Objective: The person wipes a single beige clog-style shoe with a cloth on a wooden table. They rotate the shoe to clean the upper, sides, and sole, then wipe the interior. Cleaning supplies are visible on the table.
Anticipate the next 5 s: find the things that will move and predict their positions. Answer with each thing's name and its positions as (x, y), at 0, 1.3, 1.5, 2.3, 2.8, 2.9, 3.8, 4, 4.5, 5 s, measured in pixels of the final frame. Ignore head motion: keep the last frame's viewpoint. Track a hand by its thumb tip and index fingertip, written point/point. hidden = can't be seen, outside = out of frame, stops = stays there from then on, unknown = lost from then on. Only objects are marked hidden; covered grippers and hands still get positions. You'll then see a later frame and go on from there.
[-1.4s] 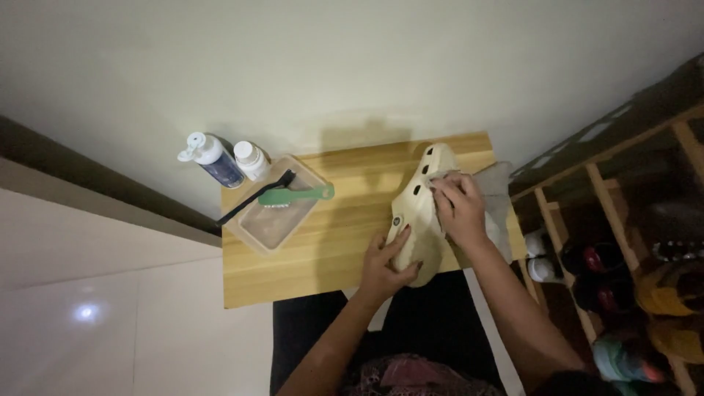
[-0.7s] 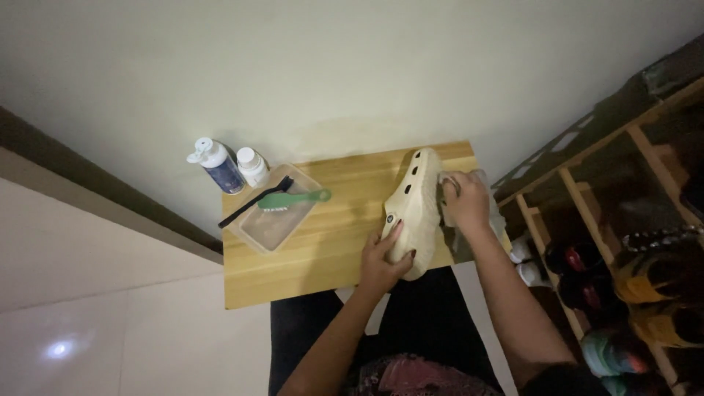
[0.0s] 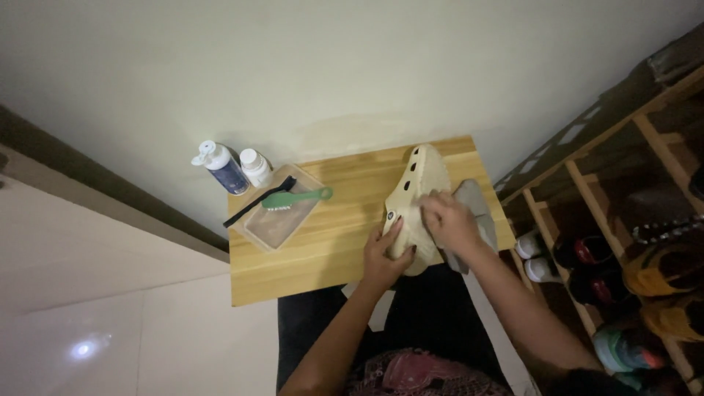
beige clog shoe: (416, 207) (416, 206) (416, 205) (416, 199) (408, 187) (408, 188) (386, 195) (384, 199) (387, 196) (390, 198)
gray cloth: (471, 215) (456, 222) (463, 211) (467, 242) (440, 227) (443, 230) (414, 165) (411, 172) (419, 180) (456, 188)
left hand: (416, 249)/(399, 216) (409, 244)/(396, 214) (408, 245)/(394, 213) (410, 240)/(393, 210) (430, 238)/(385, 190) (426, 240)/(389, 195) (410, 252)/(407, 230) (407, 251)/(404, 229) (414, 251)/(410, 228) (406, 257)/(408, 241)
right hand: (426, 210)/(418, 201) (450, 207)/(446, 197) (466, 182)/(462, 178) (441, 236)/(430, 232) (422, 193)/(421, 187) (424, 209)/(422, 202) (390, 170)/(388, 166) (389, 169)/(390, 183) (440, 169)/(433, 170) (489, 150)/(488, 148)

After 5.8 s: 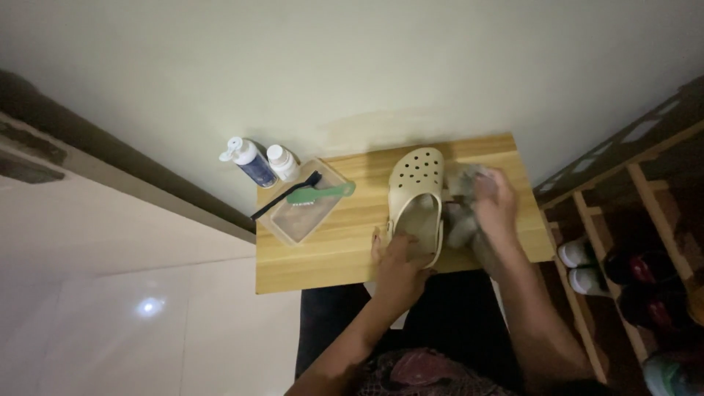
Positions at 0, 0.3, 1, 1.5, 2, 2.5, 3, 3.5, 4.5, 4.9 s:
beige clog shoe: (416, 207) (422, 206) (416, 209) (410, 208) (418, 209) (413, 218) (416, 215) (415, 212) (456, 215) (461, 211)
gray cloth: (465, 209) (468, 232) (467, 209) (463, 217) (451, 240) (438, 244) (457, 251) (416, 269) (383, 245) (387, 195)
left hand: (432, 268)/(432, 259) (435, 248)/(413, 218) (401, 188)/(396, 166) (398, 245)/(376, 204) (401, 246)/(392, 207) (398, 237)/(391, 210) (392, 231)/(393, 209) (448, 299)/(432, 241) (409, 204)/(405, 183) (439, 170)/(450, 155)
right hand: (477, 180)/(478, 171) (480, 211)/(477, 201) (422, 193)/(429, 180) (477, 168)/(475, 167) (396, 261)/(413, 266) (426, 234)/(434, 232) (404, 272)/(416, 267) (397, 289)/(400, 258) (470, 217)/(479, 204) (488, 186)/(474, 197)

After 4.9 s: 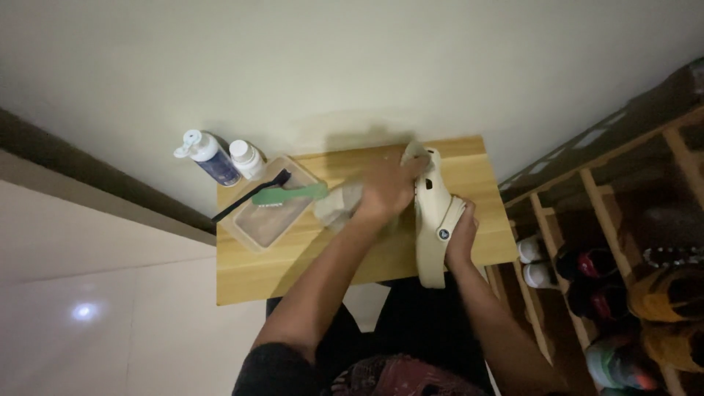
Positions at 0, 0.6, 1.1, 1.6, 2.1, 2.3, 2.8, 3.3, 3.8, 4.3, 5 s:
gray cloth: (361, 200) (368, 206) (373, 215) (368, 198) (370, 173) (377, 186) (381, 204) (383, 185) (392, 238) (382, 194) (389, 282)
left hand: (414, 176)/(425, 161) (423, 179)/(433, 161) (425, 214)/(417, 210) (423, 192)/(424, 195) (414, 154)/(421, 140) (419, 172)/(426, 169) (424, 185)/(423, 189) (419, 184)/(432, 165) (433, 216)/(445, 200) (418, 153)/(430, 145) (436, 308)/(465, 297)
right hand: (461, 193)/(446, 202) (464, 186)/(456, 202) (470, 190)/(461, 204) (477, 192)/(456, 198) (465, 195)/(449, 202) (455, 198)/(444, 205) (446, 205)/(444, 210) (443, 205)/(445, 205) (466, 197)/(456, 204) (448, 216)/(454, 204) (445, 209)/(445, 198)

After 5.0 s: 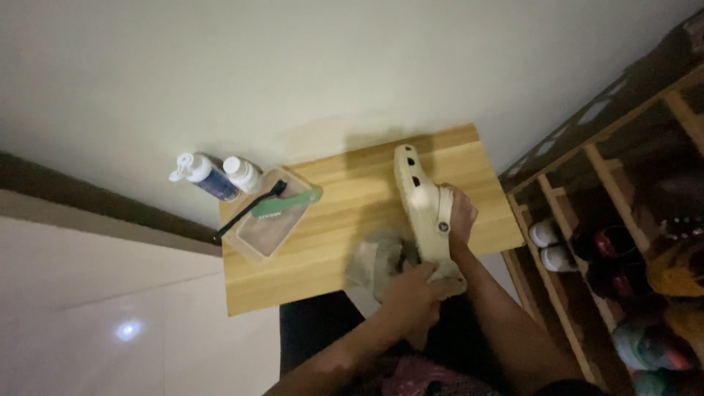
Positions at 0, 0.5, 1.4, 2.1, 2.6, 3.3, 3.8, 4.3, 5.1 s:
beige clog shoe: (425, 210) (420, 222) (432, 214) (438, 206) (426, 200) stops
gray cloth: (387, 275) (385, 231) (384, 232) (387, 197) (385, 195) (381, 213) (379, 215) (364, 215) (354, 211)
left hand: (436, 297)/(463, 283) (396, 197)/(406, 178) (426, 202)/(430, 186) (428, 165)/(429, 143) (415, 169)/(421, 151) (409, 181)/(418, 159) (409, 193)/(421, 171) (395, 177)/(399, 154) (382, 175)/(387, 163)
right hand: (442, 197)/(442, 186) (431, 221)/(427, 201) (431, 216)/(448, 199) (448, 197)/(455, 196) (446, 177)/(437, 180) stops

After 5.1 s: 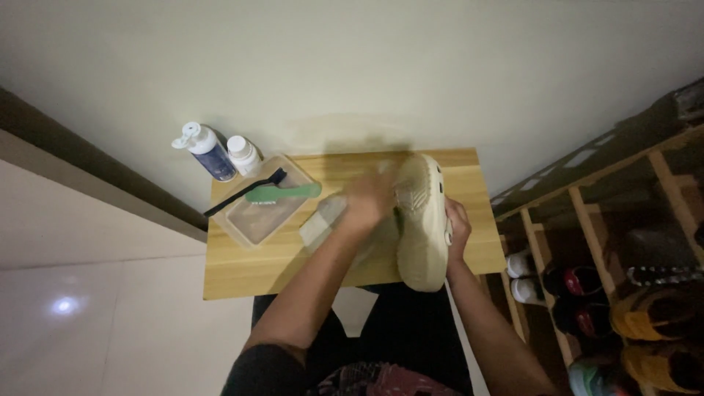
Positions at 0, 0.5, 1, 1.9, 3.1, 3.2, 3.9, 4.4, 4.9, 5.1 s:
gray cloth: (350, 220) (372, 223) (367, 208) (376, 200) (370, 203) (366, 204) (372, 200) (358, 263) (361, 259) (346, 268)
left hand: (384, 189)/(391, 178) (401, 193)/(411, 185) (415, 178)/(420, 157) (423, 164)/(432, 152) (393, 176)/(395, 180) (389, 185)/(388, 191) (407, 168)/(406, 171) (397, 250)/(396, 244) (401, 250)/(402, 232) (384, 268)/(383, 255)
right hand: (446, 202)/(439, 200) (436, 209)/(439, 199) (449, 207)/(441, 203) (448, 207)/(440, 205) (452, 204)/(441, 199) (445, 205)/(438, 199) (438, 215)/(442, 205) (442, 216)/(444, 206) (447, 212)/(439, 206) (451, 211)/(439, 205)

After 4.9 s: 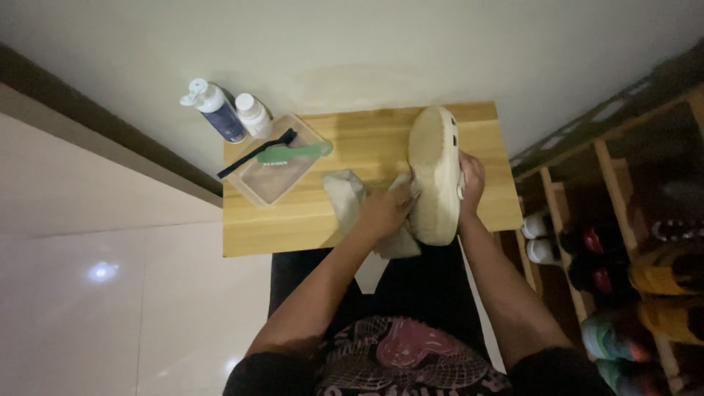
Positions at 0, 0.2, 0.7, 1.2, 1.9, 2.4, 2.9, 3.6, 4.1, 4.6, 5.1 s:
beige clog shoe: (436, 176) (435, 173) (437, 173) (439, 167) (438, 166) (437, 162) (446, 173) (437, 188) (437, 180) (438, 174) (417, 178)
gray cloth: (371, 211) (356, 219) (374, 223) (376, 223) (355, 233) (367, 229) (364, 241) (370, 228) (373, 240) (375, 241) (385, 261)
left hand: (411, 200)/(412, 184) (393, 219)/(392, 207) (417, 219)/(422, 207) (437, 257)/(440, 208) (388, 239)/(395, 215) (408, 233)/(415, 230) (384, 225)/(387, 199) (431, 192)/(417, 162) (402, 215)/(404, 196) (391, 211)/(375, 183) (406, 229)/(395, 194)
right hand: (459, 159)/(450, 154) (463, 159)/(451, 154) (450, 161)/(453, 152) (468, 152)/(456, 152) (464, 154)/(456, 152) (466, 142)/(456, 146) (479, 158)/(492, 137) (446, 193)/(465, 166) (460, 183)/(460, 179) (469, 171)/(458, 166) (428, 193)/(441, 170)

